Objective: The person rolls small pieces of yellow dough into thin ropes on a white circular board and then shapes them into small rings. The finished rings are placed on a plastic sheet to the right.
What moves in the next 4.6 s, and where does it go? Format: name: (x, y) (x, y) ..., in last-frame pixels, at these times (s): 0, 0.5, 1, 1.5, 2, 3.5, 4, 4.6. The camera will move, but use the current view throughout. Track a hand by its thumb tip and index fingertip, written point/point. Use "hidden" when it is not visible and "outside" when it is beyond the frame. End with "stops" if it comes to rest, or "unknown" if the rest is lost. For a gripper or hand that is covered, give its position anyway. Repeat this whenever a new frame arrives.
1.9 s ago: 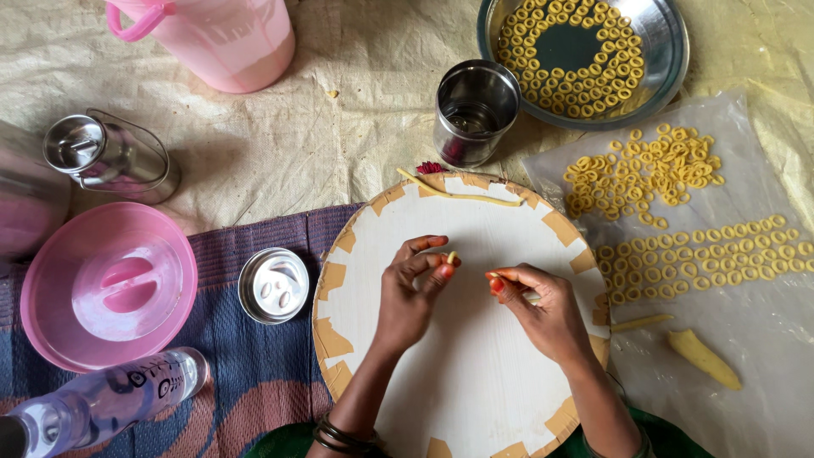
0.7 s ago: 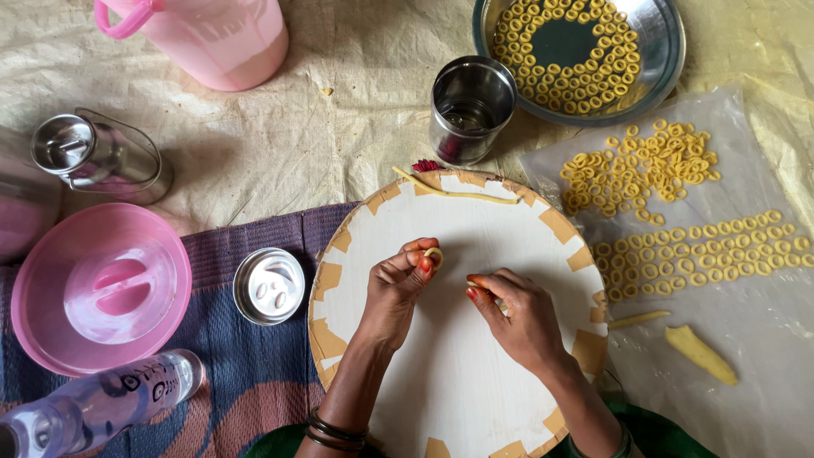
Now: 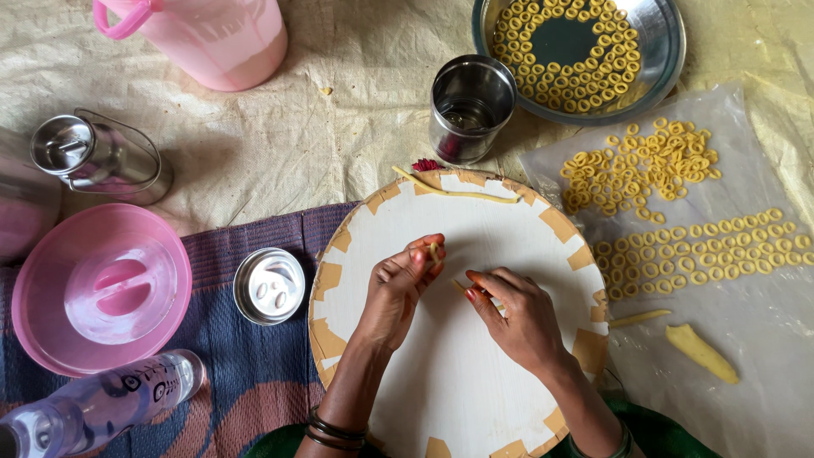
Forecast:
small yellow dough ring: (435, 252) (427, 255) (478, 288) (514, 269) (610, 260) hidden hidden hidden
thin yellow dough piece: (493, 302) (495, 302) (500, 303) (505, 304) (505, 304) (470, 291) (492, 294) hidden
left hand: (421, 255)/(438, 251) (421, 255)/(432, 262) (471, 296)/(480, 290) (463, 286)/(470, 272) (436, 268)/(444, 256) (447, 267)/(454, 258) (472, 303)/(477, 292) (473, 293)/(485, 301)
right hand: (471, 293)/(470, 275) (473, 292)/(472, 274) (492, 287)/(475, 270) (530, 271)/(522, 258) (617, 270)/(615, 254) (486, 307)/(491, 301) (505, 297)/(504, 289) (506, 292)/(493, 284)

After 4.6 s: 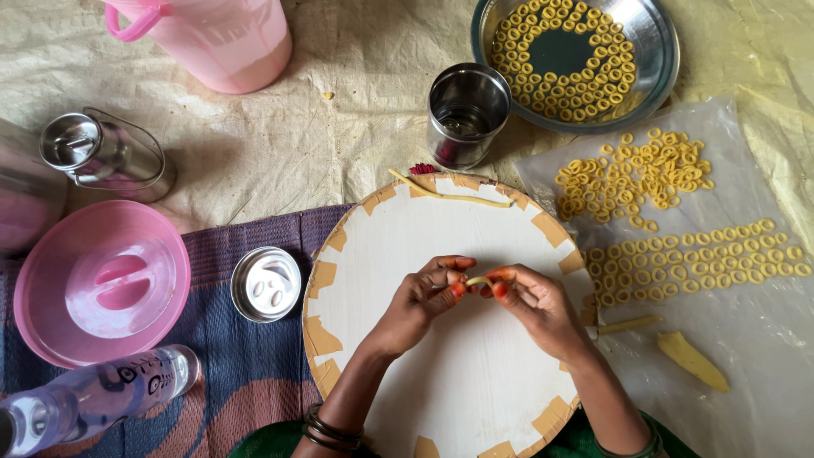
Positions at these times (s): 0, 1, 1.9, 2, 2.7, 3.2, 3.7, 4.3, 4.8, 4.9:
small yellow dough ring: (478, 282) (477, 284) (451, 260) (443, 258) (439, 259) (437, 260) (432, 266) (433, 266) (480, 293) (483, 294)
left hand: (464, 289)/(476, 297) (469, 300)/(478, 285) (444, 271)/(455, 268) (443, 273)/(452, 270) (436, 274)/(445, 268) (424, 261)/(444, 255) (415, 261)/(440, 259) (416, 259)/(444, 255) (471, 301)/(479, 302) (470, 299)/(477, 296)
right hand: (497, 290)/(485, 282) (481, 309)/(471, 311) (484, 291)/(485, 279) (475, 296)/(474, 284) (467, 301)/(466, 282) (466, 301)/(465, 282) (468, 301)/(463, 282) (471, 299)/(469, 282) (494, 300)/(478, 283) (490, 298)/(479, 283)

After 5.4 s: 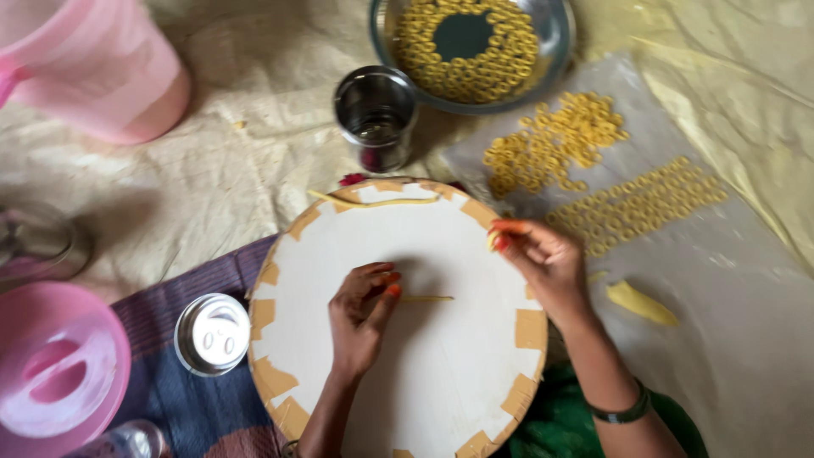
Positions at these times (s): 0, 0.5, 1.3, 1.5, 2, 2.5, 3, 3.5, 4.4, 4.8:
small yellow dough ring: (493, 239) (733, 216) (731, 208) stops
left hand: (395, 288)/(399, 277) (414, 296)/(413, 272) (413, 292)/(409, 267) (408, 286)/(405, 263) (382, 274)/(389, 258) (311, 257)/(328, 244) (303, 255)/(320, 243) (310, 256)/(325, 244) (364, 268)/(372, 259) (400, 294)/(402, 294)
right hand: (501, 244)/(497, 227) (739, 212)/(744, 207) (687, 202)/(695, 194) (573, 246)/(569, 236) (561, 274)/(554, 261) (392, 249)/(394, 204) (374, 238)/(371, 189) (370, 245)/(364, 197) (421, 302)/(418, 295) (426, 292)/(424, 281)

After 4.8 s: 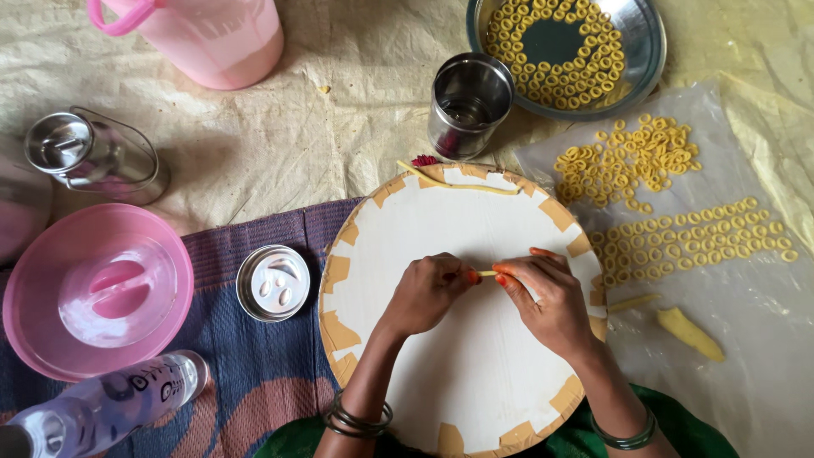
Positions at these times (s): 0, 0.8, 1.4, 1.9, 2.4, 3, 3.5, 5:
thin yellow dough piece: (487, 274) (485, 264) (486, 270) (487, 266) (474, 256) (469, 264) (464, 257) (456, 270)
left hand: (474, 276)/(472, 278) (474, 276)/(487, 276) (480, 272)/(494, 266) (489, 280)/(495, 268) (471, 262)/(482, 267) (468, 264)/(475, 274) (468, 271)/(471, 260) (450, 255)/(465, 263)

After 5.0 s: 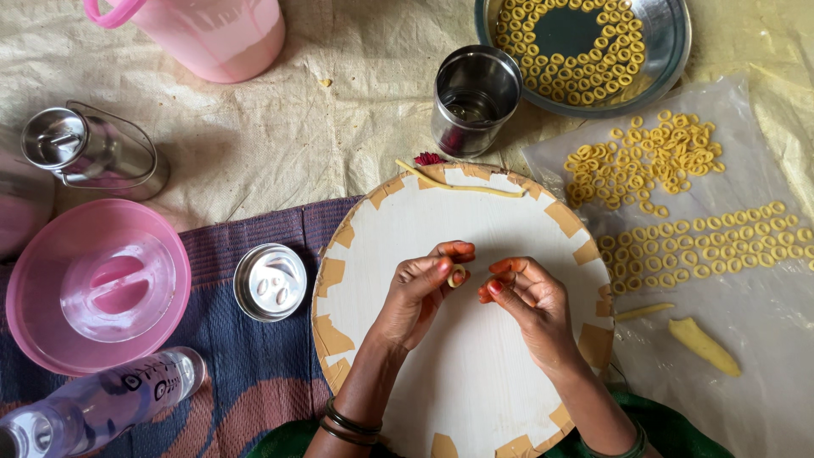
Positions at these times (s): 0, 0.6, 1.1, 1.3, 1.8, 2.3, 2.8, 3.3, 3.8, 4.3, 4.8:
thin yellow dough piece: (455, 276) (455, 260) (446, 271) (447, 270) (481, 266) (476, 271) (473, 272) (464, 320) (468, 328) (485, 288) (480, 283)
left hand: (448, 262)/(463, 270) (457, 270)/(460, 272) (440, 258)/(445, 279) (434, 252)/(458, 257) (471, 279)/(483, 271) (471, 273)/(478, 282) (475, 280)/(479, 282) (449, 257)/(457, 254) (457, 270)/(460, 262) (471, 282)/(473, 271) (476, 288)/(474, 281)
right hand: (494, 286)/(492, 272) (492, 287)/(490, 277) (492, 287)/(489, 278) (492, 287)/(489, 279) (497, 285)/(493, 257) (500, 284)/(492, 266) (494, 290)/(487, 275) (470, 318)/(456, 300) (472, 320)/(467, 307) (494, 291)/(491, 278) (490, 291)/(483, 279)

